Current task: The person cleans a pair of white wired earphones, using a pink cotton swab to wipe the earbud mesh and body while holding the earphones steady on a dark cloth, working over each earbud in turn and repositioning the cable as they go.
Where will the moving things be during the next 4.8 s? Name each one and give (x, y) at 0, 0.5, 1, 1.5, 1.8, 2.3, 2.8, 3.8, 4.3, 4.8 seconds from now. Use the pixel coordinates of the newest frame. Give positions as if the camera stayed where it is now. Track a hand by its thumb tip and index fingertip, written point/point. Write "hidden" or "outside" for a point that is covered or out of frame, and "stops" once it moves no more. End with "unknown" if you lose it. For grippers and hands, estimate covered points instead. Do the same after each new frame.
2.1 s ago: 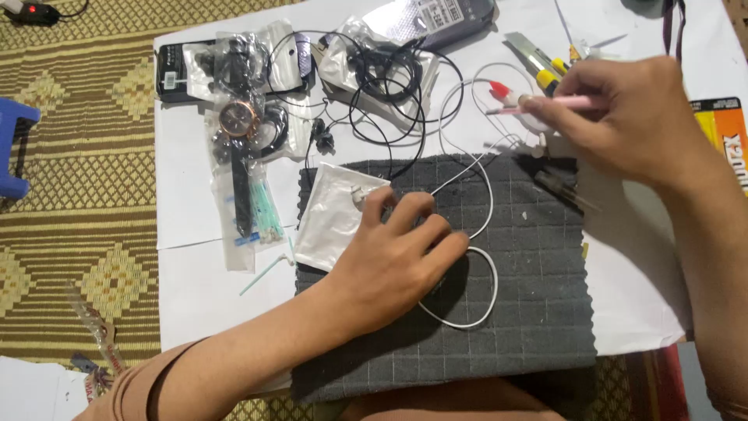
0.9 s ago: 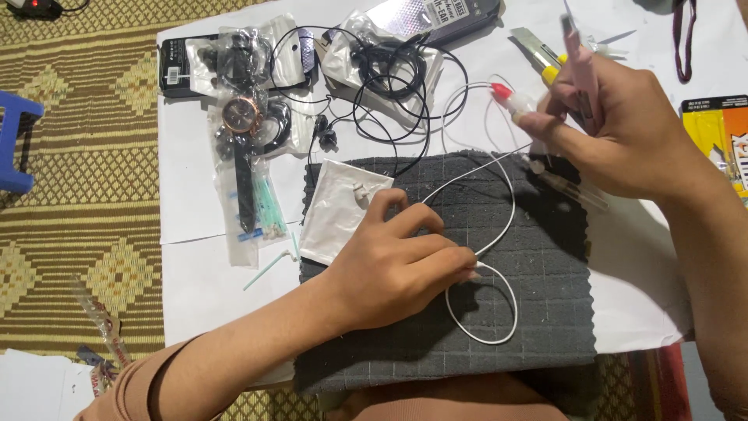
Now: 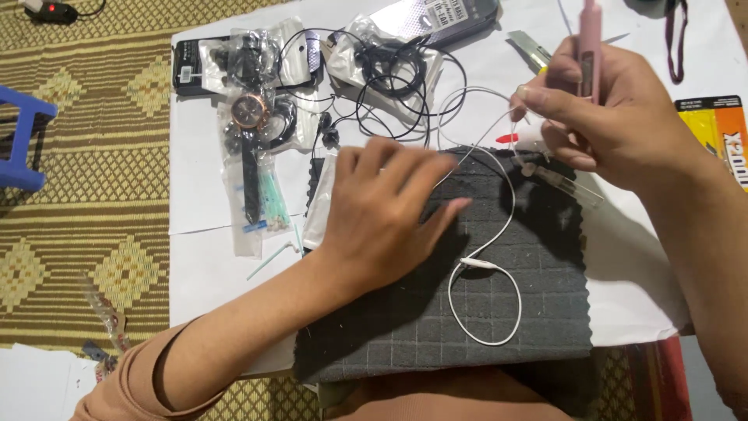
white wired earphones: (491, 237) (503, 228) (507, 223) (506, 226) (505, 228) (511, 228) (508, 227) (498, 210) (504, 214) (492, 204)
pink cleaning pen: (589, 53) (619, 24) (562, 77) (643, 57) (698, 35) (606, 75) (578, 83) (608, 65) (587, 53) (589, 70)
white glue bottle with red tip: (526, 140) (526, 140) (530, 134) (580, 145) (613, 117) (625, 66) stops
left hand: (465, 193)/(448, 159) (465, 154)/(450, 154) (439, 142)/(438, 138) (517, 167)/(521, 146) (508, 166)/(505, 155) (509, 130)/(491, 132) (487, 106)/(471, 126) (454, 129)/(433, 154) (492, 193)/(500, 201) (400, 58)/(413, 82)
right hand: (535, 96)/(573, 93) (556, 103)/(591, 90) (539, 154)/(559, 115) (608, 156)/(612, 117) (622, 106)/(664, 87) (537, 126)/(541, 112) (528, 157)/(520, 125) (531, 129)/(566, 131) (538, 79)/(541, 88) (532, 116)/(548, 135)

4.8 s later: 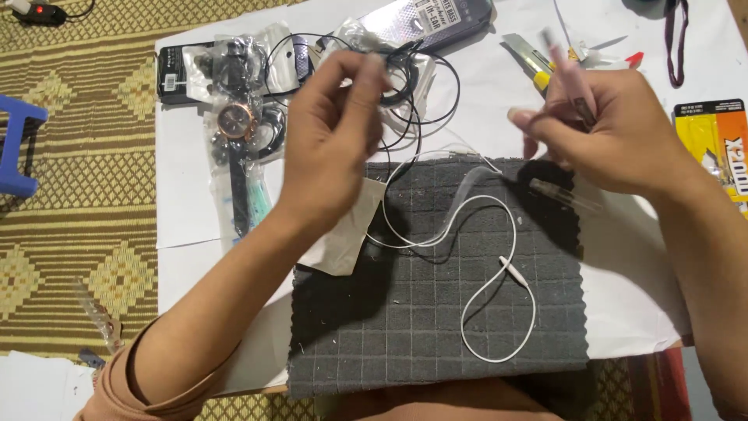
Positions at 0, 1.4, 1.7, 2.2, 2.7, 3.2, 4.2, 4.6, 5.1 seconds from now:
pink cleaning pen: (572, 82) (470, 145) stops
small clear spray bottle: (563, 196) (509, 146) (511, 143) (513, 166) (504, 160) (506, 164) (492, 165) (486, 166) hidden
left hand: (374, 71)/(391, 95) (414, 178)/(416, 174) (415, 183)/(416, 177) (419, 183)/(420, 176) (423, 183)/(422, 179) (423, 181)/(420, 178) (421, 183)/(418, 179) (422, 183)/(419, 179) (425, 187)/(409, 205)
right hand: (521, 123)/(538, 142) (503, 147)/(493, 135) (514, 129)/(491, 135) (485, 173)/(478, 167) (484, 162)/(471, 162) (484, 169)/(482, 158) (491, 160)/(483, 160) (486, 171)/(476, 189) (499, 158)/(534, 200)

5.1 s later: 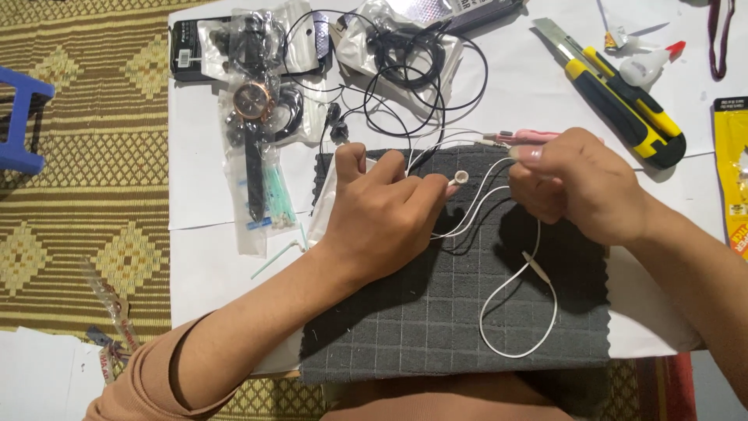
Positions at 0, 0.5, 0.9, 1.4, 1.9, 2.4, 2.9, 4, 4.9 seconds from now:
pink cleaning pen: (528, 137) (528, 137) (528, 137) (528, 137) (528, 137) (528, 137) (528, 137) (534, 139) (524, 172)
left hand: (448, 177)/(429, 195) (445, 176)/(430, 197) (446, 179)/(431, 197) (444, 177)/(429, 192) (449, 179)/(456, 161) (441, 167)/(453, 159) (439, 167)/(451, 157) (449, 173)/(441, 169) (445, 173)/(439, 161)
right hand: (527, 149)/(561, 195) (545, 126)/(568, 180) (558, 117)/(583, 184) (562, 119)/(575, 188) (569, 123)/(589, 184) (579, 117)/(589, 178) (584, 112)/(588, 169) (500, 149)/(538, 128) (502, 172)/(511, 164)

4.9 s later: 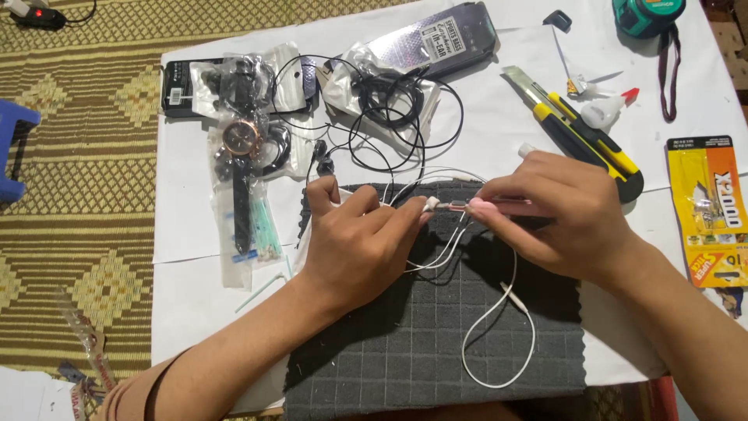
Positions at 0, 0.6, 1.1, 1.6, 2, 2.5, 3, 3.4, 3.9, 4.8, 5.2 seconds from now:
white wired earphones: (477, 251) (474, 252) (473, 248) (471, 252) (469, 255) (463, 257) (459, 254) stops
pink cleaning pen: (497, 206) (478, 210) (474, 210) (477, 217) (478, 225) (489, 224) (460, 224) (463, 216) (453, 214) (463, 219) (455, 219)
left hand: (424, 206)/(418, 195) (426, 206)/(417, 194) (424, 202)/(423, 200) (429, 216)/(423, 208) (429, 224)/(424, 221) (432, 231)/(425, 226) (427, 235)/(433, 217) (419, 230)/(426, 216) (423, 224)/(426, 201) (430, 232)/(435, 213) (427, 215)/(426, 217)
right hand: (477, 205)/(484, 198) (464, 214)/(475, 205) (469, 210)/(467, 215) (468, 226)/(468, 215) (467, 232)/(477, 230) (469, 230)/(480, 222) (452, 227)/(458, 232) (452, 222)/(460, 224) (460, 209)/(449, 208) (456, 225)/(454, 216) (457, 224)/(451, 223)

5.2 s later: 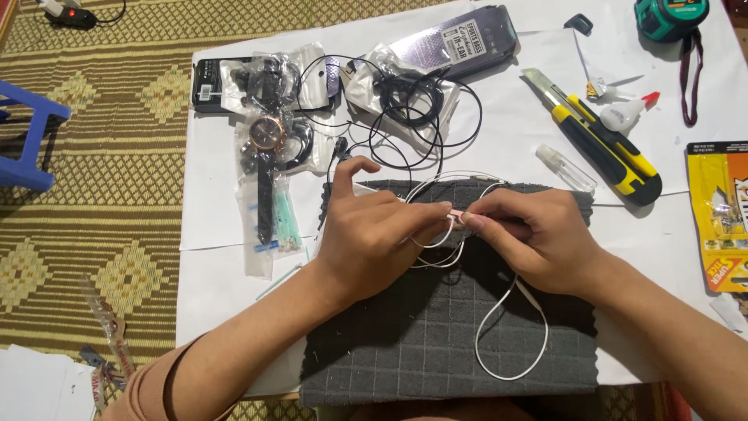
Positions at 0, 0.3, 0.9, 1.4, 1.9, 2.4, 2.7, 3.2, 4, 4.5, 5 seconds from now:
pink cleaning pen: (472, 219) (469, 217) (470, 213) (468, 214) (490, 215) (492, 223) (494, 225) (491, 222) (501, 219) (498, 210) (496, 199)
left hand: (446, 212)/(445, 215) (447, 215)/(449, 222) (444, 208)/(444, 209) (430, 209)/(434, 201) (433, 219)/(436, 205) (440, 226)/(435, 215) (439, 221)/(432, 217) (438, 231)/(440, 221) (440, 241)/(443, 229) (437, 225)/(431, 215) (426, 203)/(435, 188)
right hand: (474, 223)/(468, 222) (479, 218)/(469, 231) (478, 218)/(466, 224) (480, 217)/(468, 225) (470, 226)/(473, 210) (474, 230)/(474, 218) (473, 232)/(477, 222) (485, 217)/(481, 233) (486, 222)/(482, 224) (481, 227)/(481, 207) (492, 205)/(477, 188)

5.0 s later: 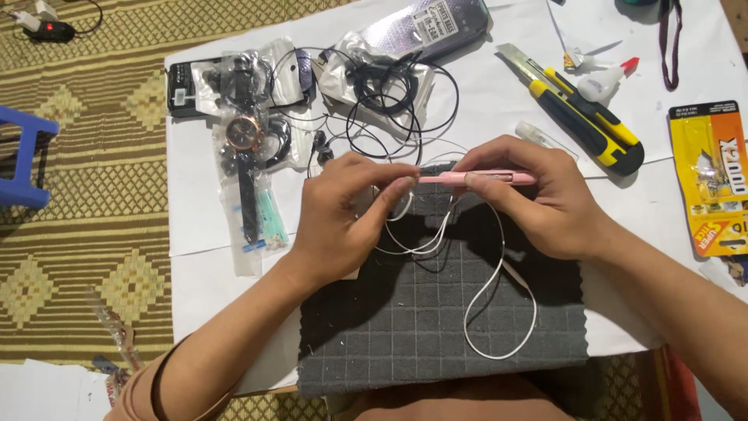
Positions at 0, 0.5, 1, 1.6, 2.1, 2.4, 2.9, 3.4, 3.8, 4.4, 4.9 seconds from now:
white wired earphones: (456, 236) (456, 236) (455, 239) (455, 280) (463, 269) (464, 277) (462, 277) (453, 277) (453, 279) (454, 274) (452, 270)
pink cleaning pen: (479, 179) (476, 177) (477, 178) (472, 184) (476, 183) (484, 193) (483, 186) (476, 183) (481, 194) (484, 195) (490, 198)
left hand: (408, 189)/(415, 173) (413, 192)/(406, 184) (409, 203)/(412, 179) (415, 197)/(419, 193) (422, 199)/(422, 196) (421, 202)/(420, 199) (421, 203)/(424, 200) (418, 200)/(397, 177) (419, 206)/(405, 192) (423, 207)/(412, 192) (419, 202)/(419, 191)
right hand: (475, 186)/(459, 170) (482, 186)/(462, 170) (481, 180)/(471, 177) (464, 184)/(480, 170) (458, 192)/(486, 177) (457, 204)/(485, 190) (461, 198)/(485, 182) (460, 188)/(488, 188) (463, 188)/(502, 218) (464, 188)/(502, 216) (461, 202)/(506, 222)

